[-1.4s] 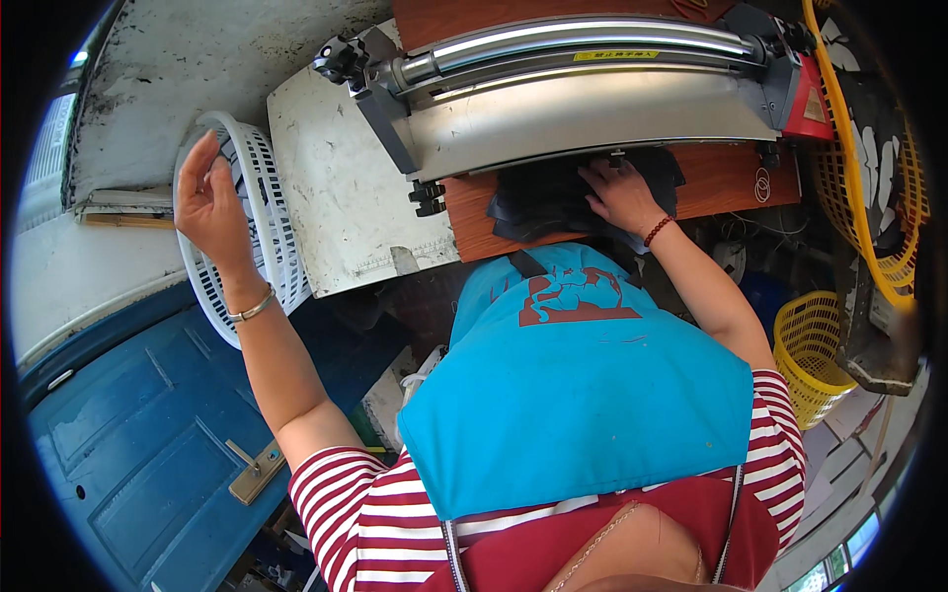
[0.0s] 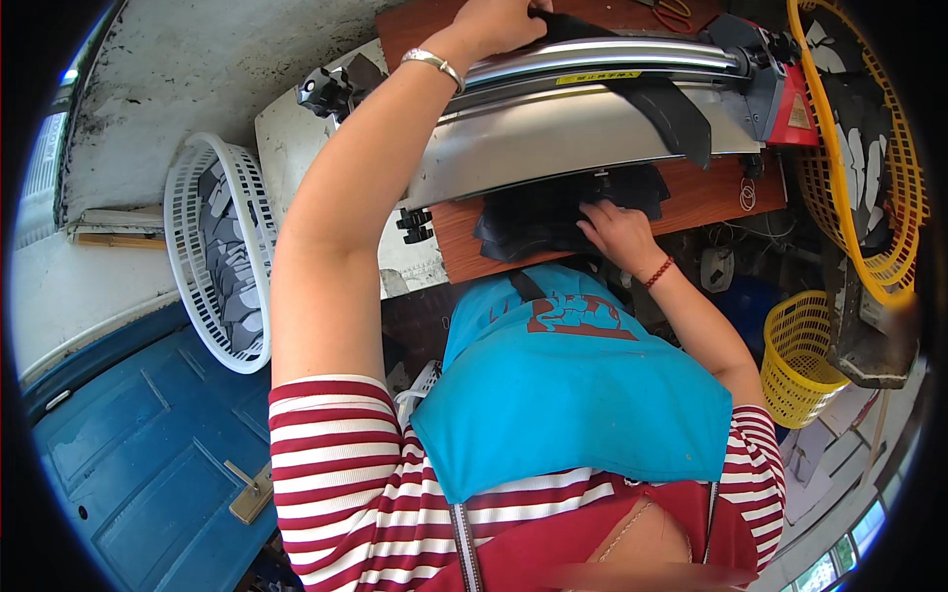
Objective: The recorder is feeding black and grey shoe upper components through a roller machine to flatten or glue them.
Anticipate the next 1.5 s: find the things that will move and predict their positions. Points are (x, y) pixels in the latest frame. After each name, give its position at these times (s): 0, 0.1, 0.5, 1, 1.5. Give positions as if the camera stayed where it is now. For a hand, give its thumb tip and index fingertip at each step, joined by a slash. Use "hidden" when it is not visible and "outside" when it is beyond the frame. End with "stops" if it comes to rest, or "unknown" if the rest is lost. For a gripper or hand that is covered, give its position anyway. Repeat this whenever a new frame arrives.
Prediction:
black curved shoe upper piece: (551, 218) (551, 218) (549, 229) (634, 108) (506, 9)
left hand: (538, 27)/(540, 18) (533, 9)/outside outside (520, 38)/(513, 38) outside
right hand: (584, 225)/(582, 211) (584, 212)/(585, 200) (611, 239)/(608, 230) (594, 197)/(597, 189) (585, 212)/(582, 199)

